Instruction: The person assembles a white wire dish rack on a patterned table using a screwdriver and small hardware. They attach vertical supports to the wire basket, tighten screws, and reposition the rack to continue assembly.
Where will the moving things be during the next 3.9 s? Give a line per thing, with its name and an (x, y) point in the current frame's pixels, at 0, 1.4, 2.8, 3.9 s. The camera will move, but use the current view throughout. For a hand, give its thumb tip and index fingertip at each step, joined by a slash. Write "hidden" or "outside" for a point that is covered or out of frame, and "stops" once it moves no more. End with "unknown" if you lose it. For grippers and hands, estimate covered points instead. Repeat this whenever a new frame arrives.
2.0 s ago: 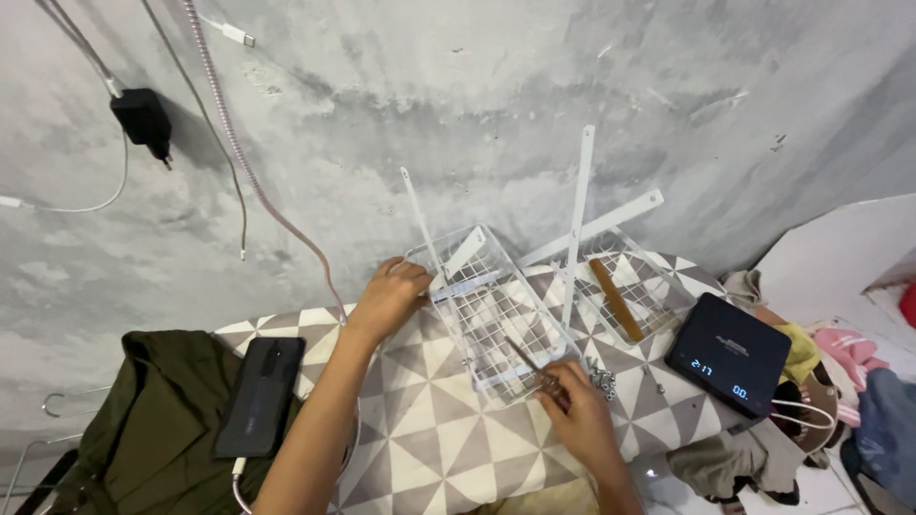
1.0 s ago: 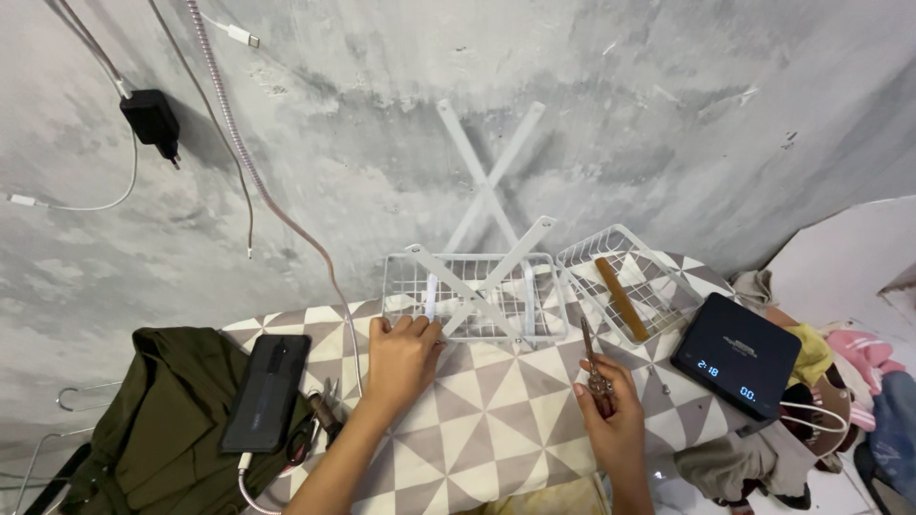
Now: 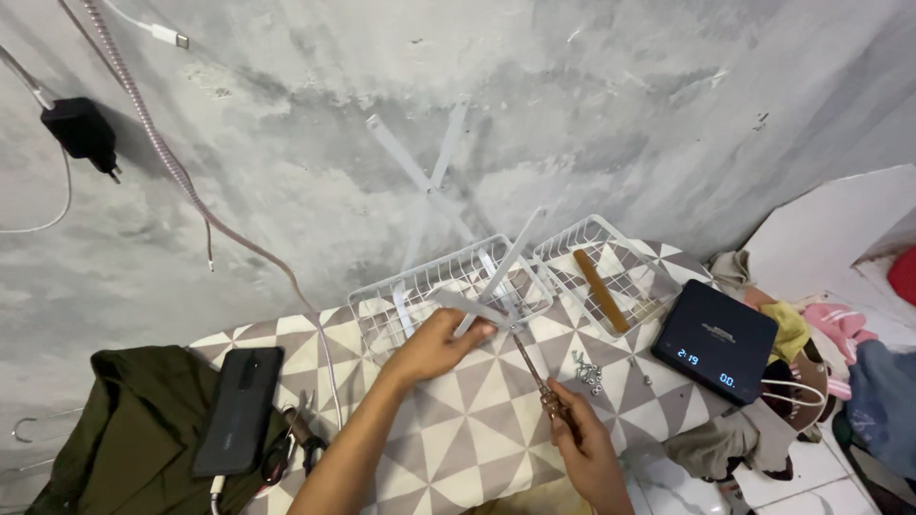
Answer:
right hand: (553, 422)/(550, 385) (553, 418)/(554, 382) (560, 416)/(568, 392) (565, 414)/(571, 400)

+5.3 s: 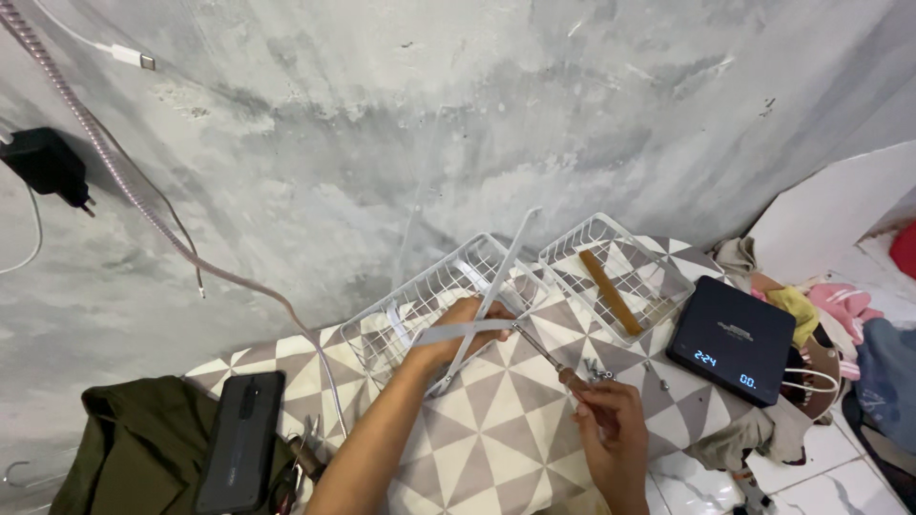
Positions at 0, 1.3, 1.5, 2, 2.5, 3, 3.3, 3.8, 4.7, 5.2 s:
right hand: (583, 407)/(588, 393) (587, 407)/(591, 387) (601, 399)/(589, 394) (602, 397)/(600, 378) (596, 402)/(599, 379) (585, 404)/(585, 381) (594, 396)/(592, 388) (598, 398)/(590, 387) (587, 405)/(590, 380) (585, 409)/(584, 399)

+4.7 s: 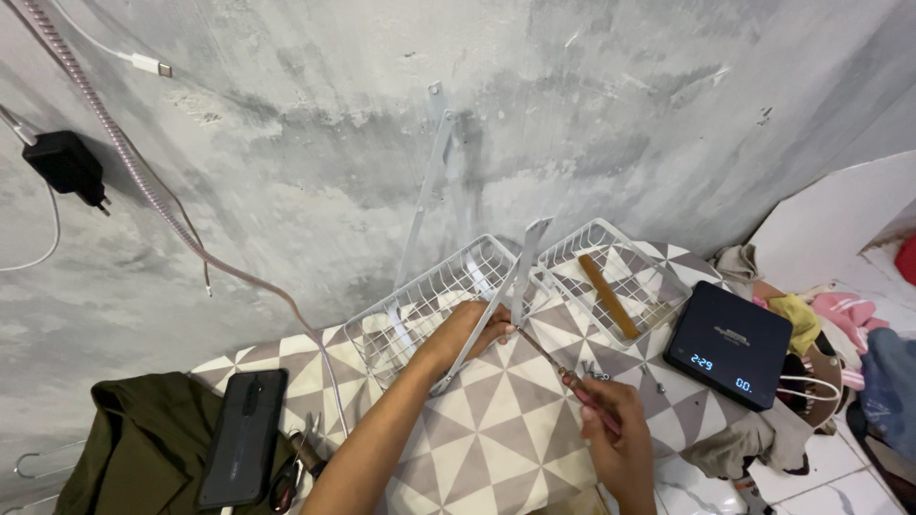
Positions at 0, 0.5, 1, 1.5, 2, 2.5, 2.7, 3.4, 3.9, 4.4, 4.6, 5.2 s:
screwdriver with reddish handle: (568, 376) (571, 378) (568, 379) (565, 383) (554, 402) (539, 404) stops
right hand: (587, 407)/(590, 383) (585, 412)/(585, 402) (584, 411)/(586, 398) (580, 416)/(579, 395) (574, 433)/(566, 412) (528, 344)/(536, 339) (518, 331)/(526, 330) stops

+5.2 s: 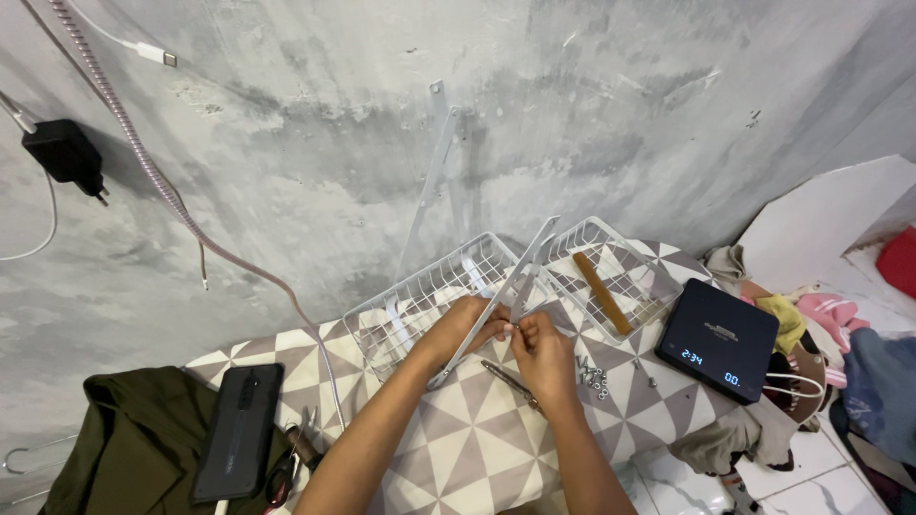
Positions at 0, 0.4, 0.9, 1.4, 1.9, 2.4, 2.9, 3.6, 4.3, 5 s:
left hand: (510, 329)/(512, 324) (511, 333)/(513, 325) (502, 333)/(509, 327) (502, 327)/(508, 323) (503, 327)/(507, 320) (497, 326)/(509, 321) (519, 336)/(513, 324) (494, 337)/(520, 304) stops
right hand: (513, 331)/(522, 327) (513, 335)/(523, 329) (512, 338)/(520, 330) (509, 340)/(519, 334) (511, 339)/(520, 333) (532, 337)/(538, 330) (555, 333)/(552, 324) (537, 301)/(535, 291) (590, 341)/(596, 340) (566, 376)/(568, 358)

